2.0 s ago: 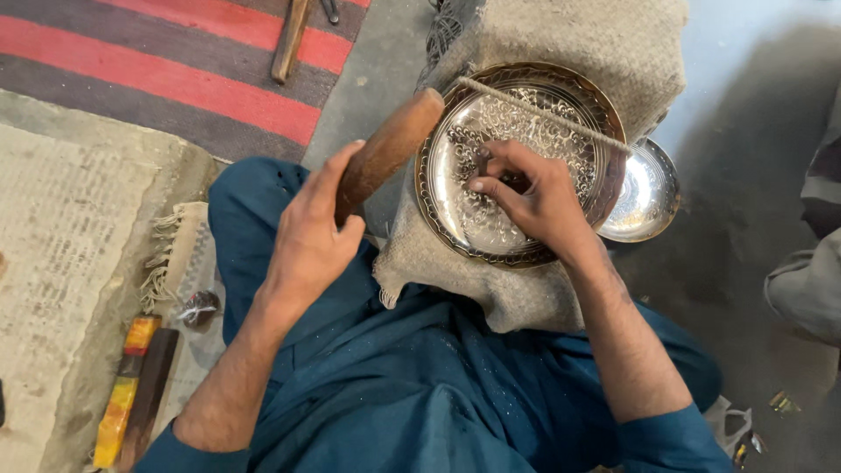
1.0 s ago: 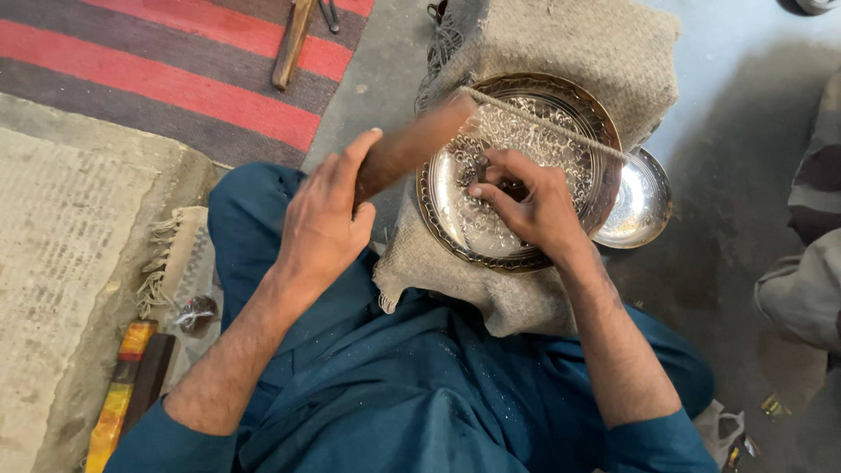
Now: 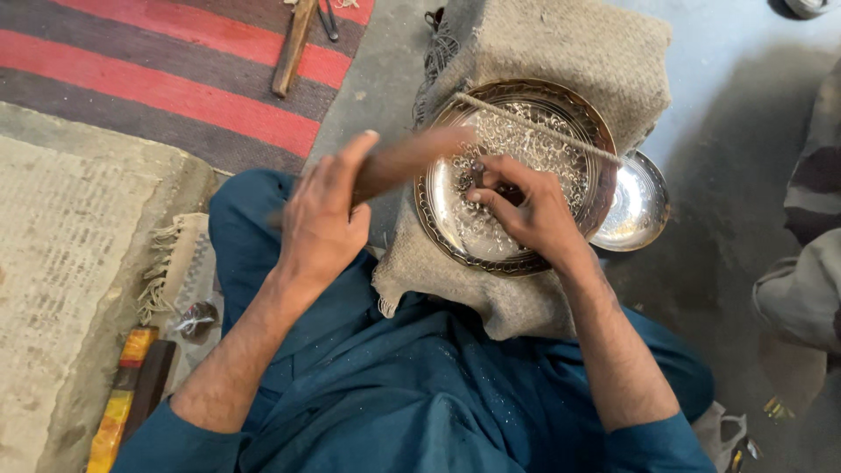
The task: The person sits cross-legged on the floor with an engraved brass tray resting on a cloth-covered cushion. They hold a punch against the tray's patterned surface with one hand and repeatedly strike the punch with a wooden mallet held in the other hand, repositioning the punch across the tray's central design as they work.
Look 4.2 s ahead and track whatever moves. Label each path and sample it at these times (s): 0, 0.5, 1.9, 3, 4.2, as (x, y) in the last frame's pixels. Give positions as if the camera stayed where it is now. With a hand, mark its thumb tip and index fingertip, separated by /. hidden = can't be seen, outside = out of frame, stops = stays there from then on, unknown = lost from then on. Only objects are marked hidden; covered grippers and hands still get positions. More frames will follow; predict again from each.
wooden mallet stick: (372, 175) (370, 167) (372, 142) (379, 142) (394, 136)
small metal punch: (478, 177) (495, 179) (504, 193) (497, 197) (514, 198)
left hand: (358, 204)/(375, 138) (344, 211)/(351, 154) (363, 160)/(408, 111) (382, 158)/(428, 106) (363, 160)/(404, 108)
right hand: (473, 198)/(480, 168) (492, 191)/(496, 171) (496, 206)/(509, 181) (489, 204)/(506, 180) (499, 205)/(514, 184)

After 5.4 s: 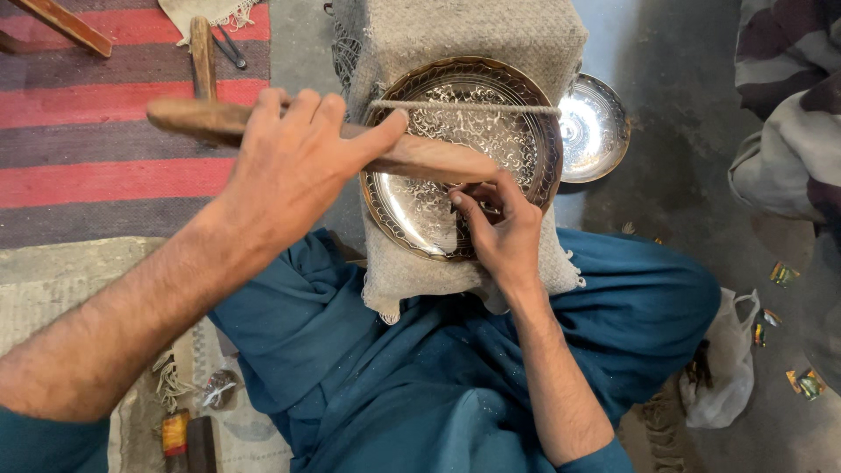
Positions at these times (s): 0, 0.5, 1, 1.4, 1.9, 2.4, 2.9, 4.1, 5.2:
wooden mallet stick: (325, 141) (354, 147) (374, 145) (379, 141) (326, 144) (365, 129) (317, 174) (310, 188) (318, 181)
small metal punch: (460, 189) (471, 182) (471, 181) (470, 180) (466, 183) (468, 181) (515, 178) (440, 183) (438, 184)
left hand: (342, 147)/(404, 99) (333, 169)/(371, 111) (336, 158)/(385, 104) (335, 159)/(381, 105) (329, 154)/(372, 102) (337, 148)/(380, 87) (313, 225)/(306, 178) (317, 218)/(318, 138) (311, 206)/(332, 142)
right hand: (457, 196)/(471, 177) (460, 192)/(474, 172) (459, 190)/(471, 174) (459, 190)/(471, 173) (458, 190)/(470, 170) (458, 191)/(471, 168) (496, 182)/(512, 161) (432, 197)/(438, 172) (429, 200)/(434, 172)

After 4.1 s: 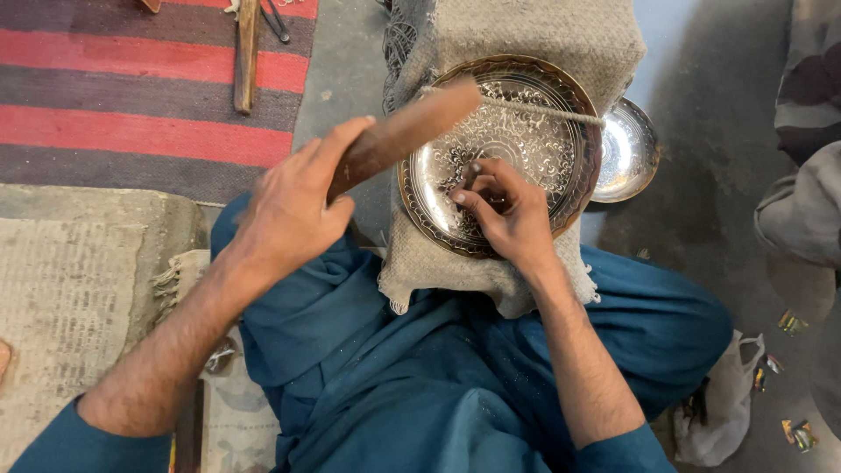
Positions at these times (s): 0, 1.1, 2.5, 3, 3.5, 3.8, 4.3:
wooden mallet stick: (368, 154) (372, 149) (343, 161) (345, 114) (340, 317) (360, 366) (360, 366)
small metal punch: (468, 181) (466, 181) (464, 178) (455, 180) (596, 201) (581, 237) (592, 212)
left hand: (344, 197)/(360, 116) (339, 184)/(372, 123) (327, 181)/(361, 118) (317, 166)/(360, 113) (318, 346)/(342, 313) (357, 276)/(363, 265) (398, 163)/(390, 174)
right hand: (457, 194)/(467, 170) (454, 196)/(463, 169) (458, 195)/(464, 164) (448, 195)/(452, 166) (596, 196)/(601, 188) (572, 227)/(568, 232) (574, 192)/(571, 209)

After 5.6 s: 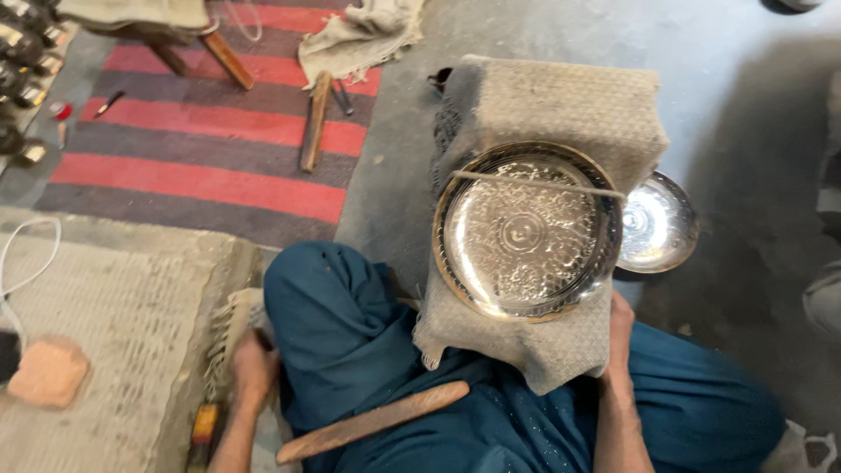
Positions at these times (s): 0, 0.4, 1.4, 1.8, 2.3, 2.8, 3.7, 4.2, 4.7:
wooden mallet stick: (373, 422) (373, 422) (373, 422) (373, 422) (373, 422) (379, 389) (454, 256) (477, 228) (467, 202)
small metal punch: hidden hidden (646, 394) (671, 396) (669, 338) (533, 268) (559, 264) (553, 255) (550, 257)
left hand: (287, 318)/(268, 308) (278, 206)/(269, 217) (370, 38)/outside (292, 3)/outside (374, 367)/(378, 359) (340, 410)/(357, 381) (430, 307)/(433, 253) (430, 255)/(481, 198) (451, 210)/(523, 185)
right hand: (579, 283)/(579, 271) (572, 282)/(581, 270) (621, 354)/(619, 359) (656, 359)/(646, 369) (674, 336)/(682, 320) (524, 273)/(537, 257) (549, 272)/(561, 252) (544, 261)/(561, 245) (541, 263)/(556, 247)

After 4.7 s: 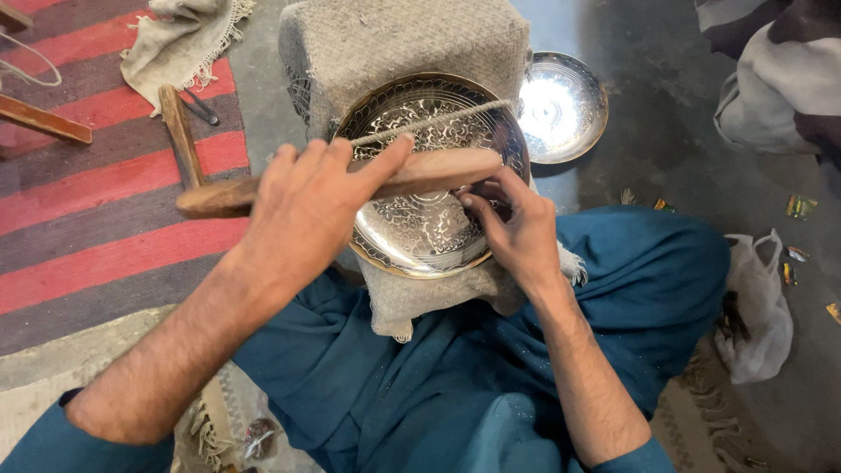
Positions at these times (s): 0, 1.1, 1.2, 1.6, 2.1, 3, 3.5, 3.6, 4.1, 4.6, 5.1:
wooden mallet stick: (342, 181) (388, 154) (373, 162) (360, 162) (358, 164) (367, 150) (364, 196) (365, 186) (328, 187) (388, 155) (369, 167)
left hand: (349, 188)/(406, 131) (356, 203)/(380, 111) (354, 193)/(385, 110) (347, 189)/(385, 113) (339, 181)/(384, 116) (343, 184)/(370, 112) (350, 230)/(367, 157) (349, 225)/(367, 145) (328, 185)/(375, 135) (361, 207)/(375, 114) (353, 193)/(383, 122)
right hand: (467, 198)/(475, 176) (465, 193)/(480, 163) (464, 193)/(479, 164) (464, 191)/(480, 161) (464, 191)/(479, 159) (463, 194)/(478, 160) (473, 202)/(482, 173) stops

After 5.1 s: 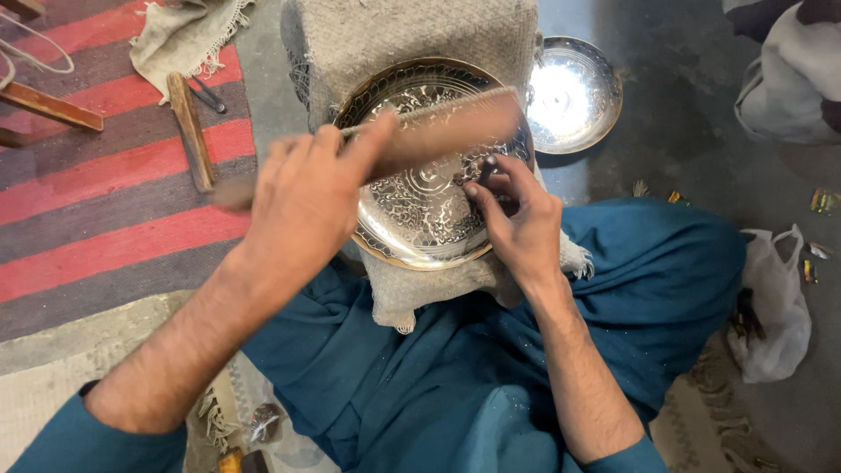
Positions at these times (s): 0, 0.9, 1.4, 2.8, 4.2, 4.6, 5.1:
wooden mallet stick: (368, 155) (343, 164) (331, 178) (391, 397) (391, 397) (394, 400) (343, 364)
small metal punch: (484, 173) (481, 176) (495, 177) (551, 105) (505, 165) (462, 163) (450, 166)
left hand: (356, 182)/(385, 109) (346, 176)/(383, 110) (328, 197)/(361, 139) (342, 168)/(337, 156) (319, 224)/(264, 209) (400, 411)/(382, 379) (361, 387)/(365, 351)
right hand: (473, 186)/(490, 159) (470, 188)/(488, 161) (492, 180)/(505, 157) (538, 109)/(526, 100) (496, 183)/(496, 150) (462, 186)/(460, 160) (452, 184)/(448, 153)

